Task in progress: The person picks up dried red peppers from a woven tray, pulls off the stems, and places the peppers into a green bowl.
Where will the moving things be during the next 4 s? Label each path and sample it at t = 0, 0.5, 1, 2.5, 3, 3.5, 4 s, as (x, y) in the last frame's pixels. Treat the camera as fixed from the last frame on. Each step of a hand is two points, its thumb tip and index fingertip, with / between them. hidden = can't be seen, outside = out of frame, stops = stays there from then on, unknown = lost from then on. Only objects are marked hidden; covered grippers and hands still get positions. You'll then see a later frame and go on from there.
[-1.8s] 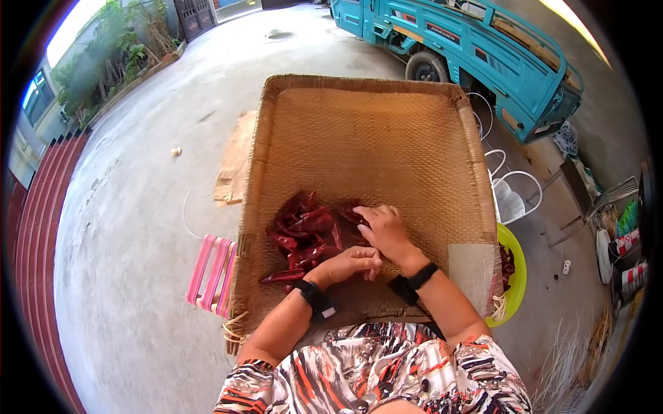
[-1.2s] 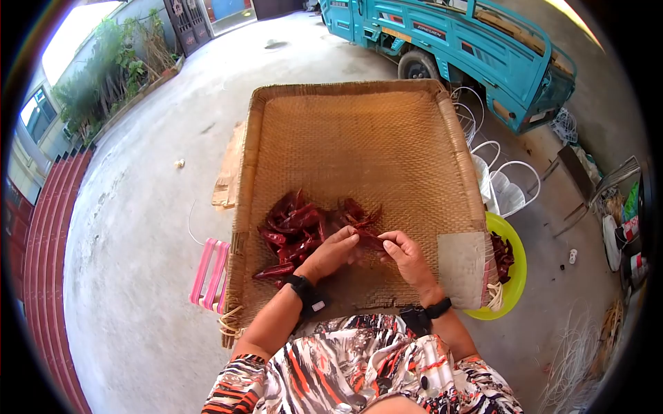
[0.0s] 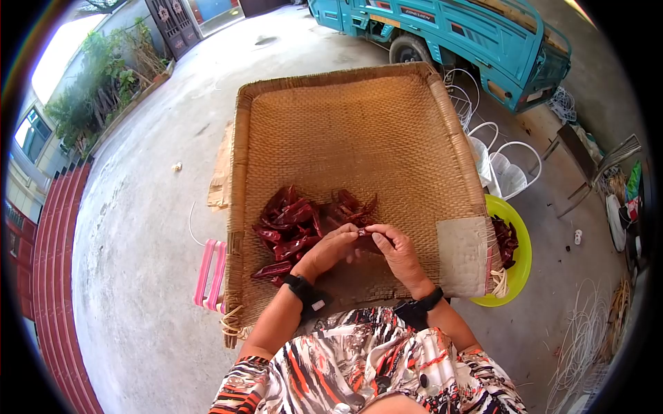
wide dried red pepper: (367, 241) (424, 218) (497, 224) hidden hidden hidden hidden
dried red pepper: hidden hidden hidden (364, 217) (380, 223) (367, 233) (369, 245)
right hand: (375, 236)/(370, 230) (440, 216)/(436, 214) (494, 227)/(503, 219) (371, 220)/(367, 211) (390, 227)/(392, 219) (369, 241)/(370, 234) (369, 251)/(369, 243)

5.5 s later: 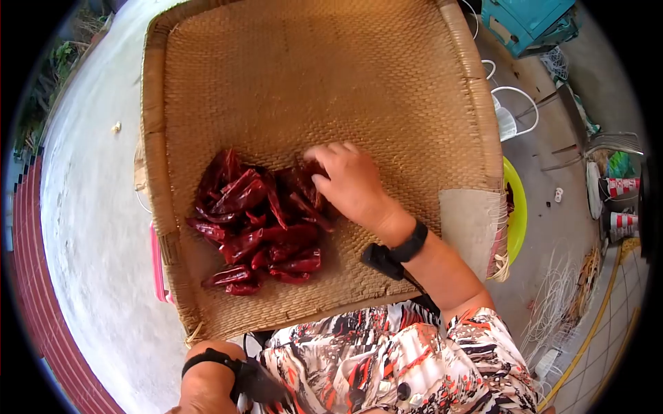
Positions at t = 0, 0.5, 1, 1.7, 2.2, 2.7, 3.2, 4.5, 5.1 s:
small dried red pepper: hidden hidden hidden (362, 223) (463, 191) hidden hidden hidden hidden

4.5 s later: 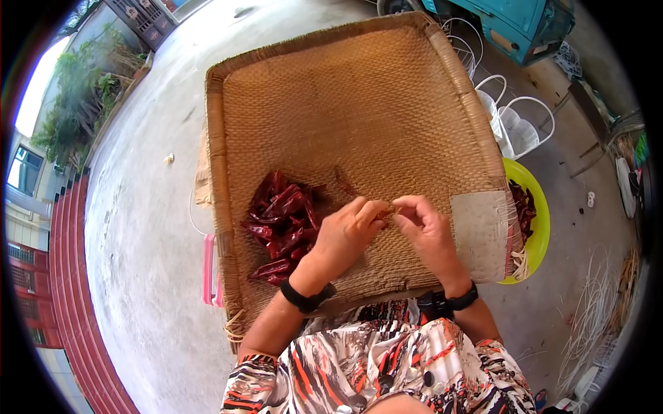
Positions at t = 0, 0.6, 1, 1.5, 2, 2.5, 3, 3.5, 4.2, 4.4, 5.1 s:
long dried red pepper: (387, 210) (394, 207) (527, 189) hidden hidden hidden hidden hidden hidden hidden hidden
thin brownish dried pepper: (343, 182) (343, 182) (339, 178) (387, 212) (466, 193) hidden hidden hidden hidden hidden hidden
thin dried red pepper: hidden hidden hidden hidden hidden (347, 194) (379, 219) (531, 187) hidden hidden hidden
wrinkled dried red pepper: hidden hidden hidden hidden (368, 221) (368, 221) (369, 220) (370, 220) (371, 230) (378, 231) hidden
left hand: (382, 223)/(383, 206) (369, 219)/(370, 207) (357, 208)/(356, 197) (375, 217)/(373, 211) (341, 210)/(340, 198) (341, 197)/(341, 190) (369, 225)/(370, 217) (362, 227)/(359, 216) (366, 238)/(365, 227) (370, 242)/(370, 229) (367, 232)/(365, 222)
right hand: (398, 217)/(399, 205) (430, 206)/(428, 206) (537, 206)/(535, 202) (413, 212)/(413, 200) (478, 195)/(475, 185) (509, 198)/(517, 186) (387, 225)/(390, 216) (539, 202)/(544, 197) (380, 226)/(378, 224) (391, 225)/(387, 226) (503, 197)/(507, 189)

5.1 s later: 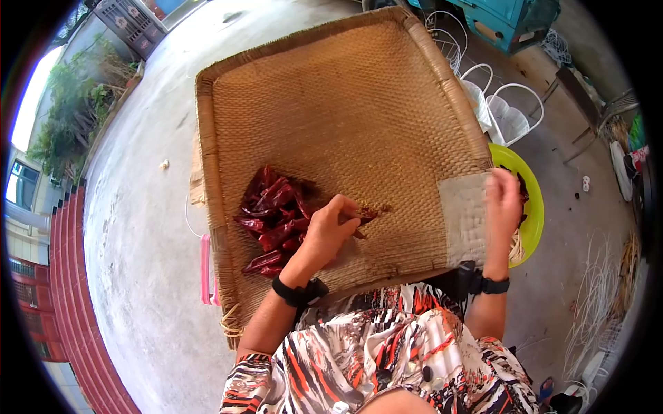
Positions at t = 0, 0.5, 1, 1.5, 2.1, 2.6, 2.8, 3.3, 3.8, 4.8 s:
small dried red pepper: (355, 221) (368, 217) (364, 222) (441, 182) hidden hidden hidden hidden hidden hidden
dried red pepper scrap: (385, 209) (385, 209) (385, 209) (385, 209) (385, 209) (402, 197) (409, 191) (429, 176) hidden hidden
left hand: (356, 221)/(354, 211) (353, 212)/(357, 206) (354, 217)/(360, 208) (361, 218)/(360, 205) (366, 217)/(365, 211) (353, 226)/(350, 216) (353, 219)/(350, 209) (308, 205)/(304, 191) (277, 201)/(274, 185) (336, 218)/(330, 203)
right hand: (490, 178)/(495, 170) (384, 218)/(383, 211) (375, 227)/(371, 216) (449, 188)/(447, 183) (408, 212)/(407, 201) (384, 207)/(388, 204) (375, 212)/(378, 209) (436, 178)/(436, 176) (503, 177)/(511, 169) (386, 202)/(383, 201)

